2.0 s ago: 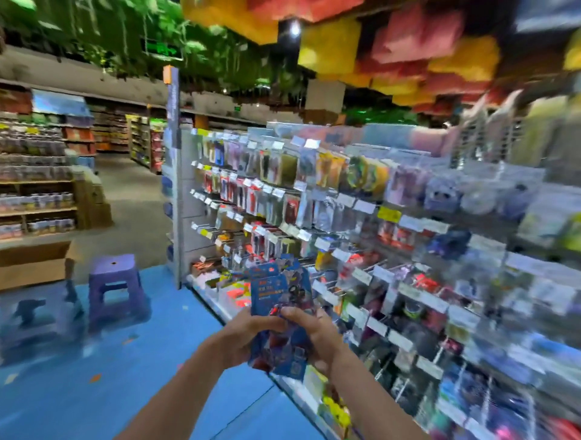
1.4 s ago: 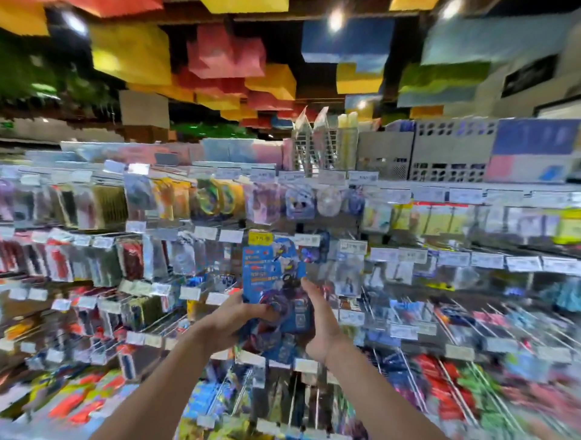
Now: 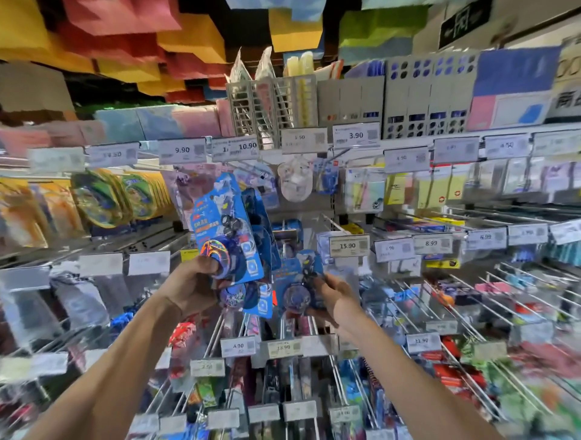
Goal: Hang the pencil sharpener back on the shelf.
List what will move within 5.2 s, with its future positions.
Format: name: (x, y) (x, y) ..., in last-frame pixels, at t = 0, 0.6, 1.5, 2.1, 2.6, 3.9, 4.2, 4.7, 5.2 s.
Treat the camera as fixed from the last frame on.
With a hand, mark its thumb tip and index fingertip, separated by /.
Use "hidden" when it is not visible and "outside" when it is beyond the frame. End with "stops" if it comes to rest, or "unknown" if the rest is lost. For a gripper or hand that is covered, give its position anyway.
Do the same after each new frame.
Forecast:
blue carded sharpener pack: (298, 285) (291, 274) hidden hidden hidden hidden hidden hidden hidden
blue carded sharpener pack: (223, 232) (225, 229) (233, 232) (298, 233) (303, 276) (278, 246) hidden hidden hidden
blue carded sharpener pack: hidden hidden hidden (236, 221) (234, 221) (237, 218) (241, 219) (296, 250) (298, 275)
blue carded sharpener pack: (247, 296) (238, 287) (212, 285) (228, 277) (230, 274) (234, 271) (232, 276) (229, 259) (231, 257)
blue carded sharpener pack: (257, 238) (258, 235) hidden hidden hidden hidden hidden (242, 206) (241, 206)
left hand: (230, 270)/(231, 262) (225, 256)/(235, 258) (238, 262)/(250, 250) (245, 258)/(252, 246) (240, 254)/(248, 242) (242, 253)/(251, 242) (245, 259)/(253, 243) (242, 252)/(248, 245) (235, 247)/(247, 248)
right hand: (311, 280)/(307, 283) (307, 272)/(302, 274) (244, 261)/(264, 254) (295, 257)/(306, 248) (303, 303)/(323, 282) (291, 245)/(291, 253) (240, 235)/(264, 229) (298, 259)/(310, 252) (301, 290)/(313, 279)

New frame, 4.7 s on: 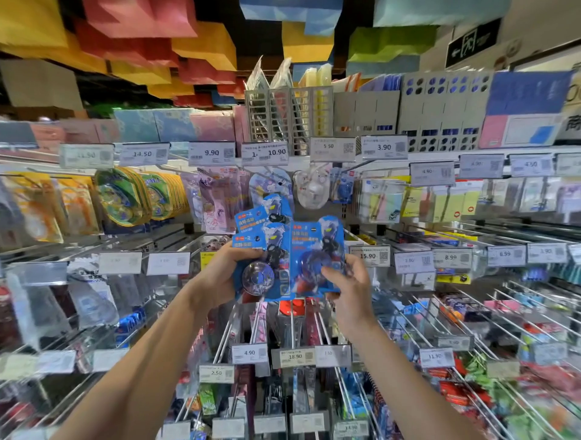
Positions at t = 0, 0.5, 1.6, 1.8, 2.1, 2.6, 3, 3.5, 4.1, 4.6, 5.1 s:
blue carded sharpener pack: (318, 258) (317, 283) (315, 256) hidden hidden hidden hidden hidden hidden hidden hidden
blue carded sharpener pack: (263, 263) (263, 261) (267, 258) (276, 261) (303, 276) (319, 286) (310, 279) (303, 267) (303, 267) hidden hidden
blue carded sharpener pack: (265, 211) (264, 211) (264, 211) (266, 218) (274, 224) (268, 232) (271, 231) (281, 240) (322, 297) (309, 281) (304, 280)
hinged price tag holder: hidden hidden hidden hidden hidden hidden hidden hidden (302, 236) (301, 236) (299, 251)
left hand: (263, 257)/(269, 250) (256, 252)/(268, 253) (263, 252)/(274, 248) (257, 236)/(277, 242) (261, 237)/(274, 239) (255, 241)/(271, 242) (260, 239)/(275, 242) (265, 240)/(276, 235) (270, 235)/(282, 234) (270, 238)/(282, 234) (280, 264)/(280, 270)
right hand: (320, 267)/(330, 260) (320, 298)/(332, 288) (268, 269)/(285, 278) (271, 269)/(292, 247) (311, 287)/(319, 263) (321, 288)/(340, 275) (309, 287)/(314, 286) (327, 263)/(320, 281) (316, 312)/(326, 296) (305, 295)/(311, 296) (312, 290)/(329, 295)

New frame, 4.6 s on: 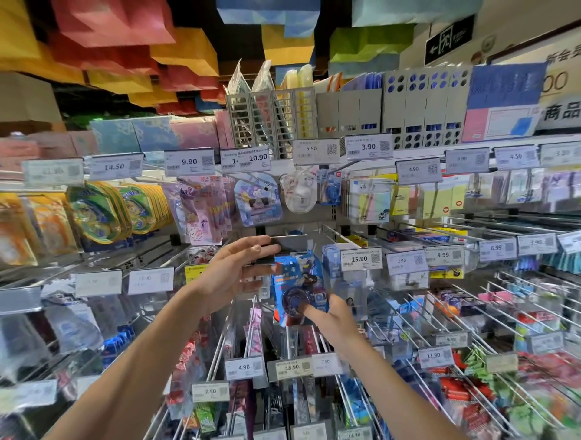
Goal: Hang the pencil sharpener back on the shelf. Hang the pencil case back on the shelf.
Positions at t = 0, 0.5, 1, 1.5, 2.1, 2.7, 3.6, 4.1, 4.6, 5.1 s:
hinged price tag holder: (290, 243) (289, 259) stops
left hand: (257, 247)/(270, 242) (268, 274)/(269, 279) (276, 320)/(278, 317) (281, 360)/(288, 345) outside unknown
right hand: (297, 303)/(303, 304) (305, 297)/(322, 301) (311, 316)/(311, 316) (331, 365)/(340, 353) unknown

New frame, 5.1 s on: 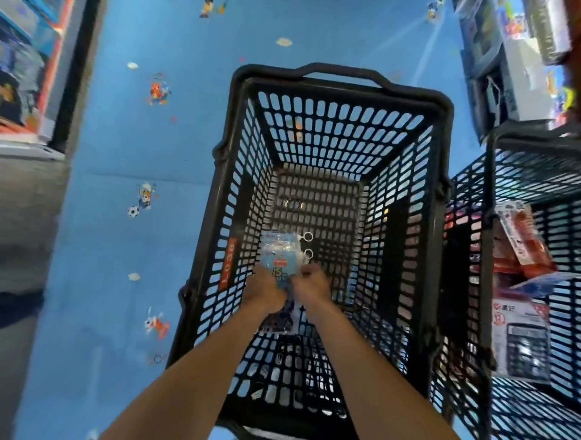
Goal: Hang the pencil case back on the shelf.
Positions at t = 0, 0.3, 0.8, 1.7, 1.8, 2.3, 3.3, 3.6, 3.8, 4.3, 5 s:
blue cartoon stationery pouch: (281, 283) (286, 286) (294, 290) hidden hidden hidden hidden hidden hidden hidden hidden
left hand: (283, 289)/(271, 276) (294, 292)/(276, 276) (298, 295)/(300, 273) unknown

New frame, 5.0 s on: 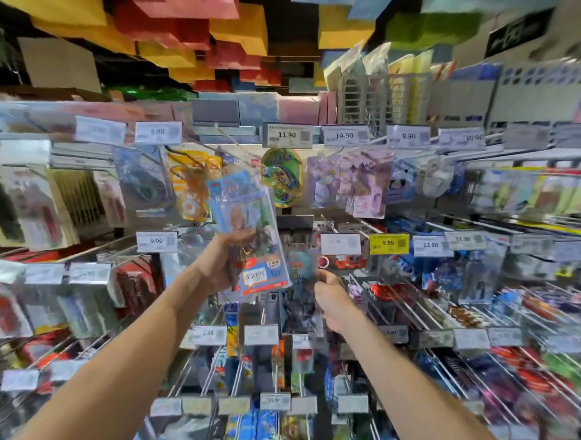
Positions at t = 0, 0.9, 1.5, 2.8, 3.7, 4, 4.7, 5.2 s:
blue cartoon stationery pouch: (301, 290) (298, 288) (294, 263) hidden hidden hidden hidden hidden
clear stationery case with orange label: (255, 245) (255, 248) (259, 247) (297, 266) (298, 289) (290, 280) hidden hidden
clear stationery case with orange label: hidden hidden hidden (255, 244) (256, 244) (257, 244) (257, 243) (270, 242)
left hand: (257, 237)/(261, 242) (257, 239)/(265, 244) (265, 243)/(270, 249) (252, 212)/(264, 233) (249, 215)/(264, 229) (249, 218)/(264, 231) (253, 215)/(268, 235) (237, 210)/(267, 223)
right hand: (315, 292)/(302, 279) (311, 282)/(304, 277) (305, 267)/(305, 269) (299, 272)/(297, 259) (305, 291)/(300, 286) (305, 283)/(303, 278) (267, 245)/(282, 249) (277, 245)/(282, 243)

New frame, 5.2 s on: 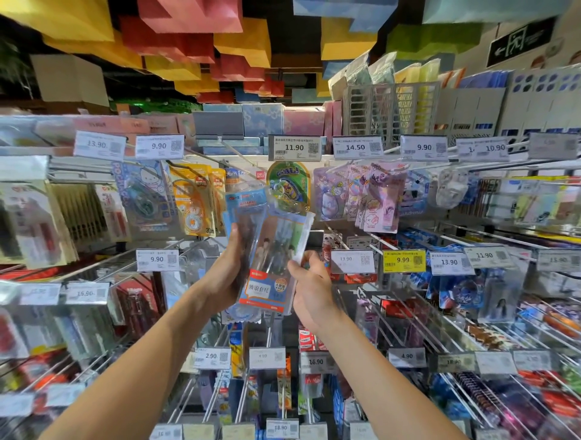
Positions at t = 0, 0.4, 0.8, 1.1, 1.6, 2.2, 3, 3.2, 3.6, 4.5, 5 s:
clear stationery case with orange label: (277, 260) (295, 307) (315, 317) (305, 313) (300, 302) hidden hidden hidden hidden hidden hidden
clear stationery case with orange label: hidden (263, 253) (264, 254) (266, 254) (265, 255) (262, 257) (289, 258) (298, 301) (310, 332) (305, 313) (306, 315)
bunch of blue stationery pouches: (247, 238) (253, 241) (256, 244) (256, 244) (255, 243) (250, 242) (252, 246) (257, 247) stops
right hand: (284, 264)/(289, 261) (303, 304)/(306, 301) (328, 307)/(330, 320) (319, 308)/(322, 318) (315, 301)/(308, 300) (269, 262)/(278, 258) (288, 267)/(295, 257) (297, 301)/(300, 283) (315, 332)/(310, 322) (307, 314)/(307, 302) (310, 319)/(306, 307)

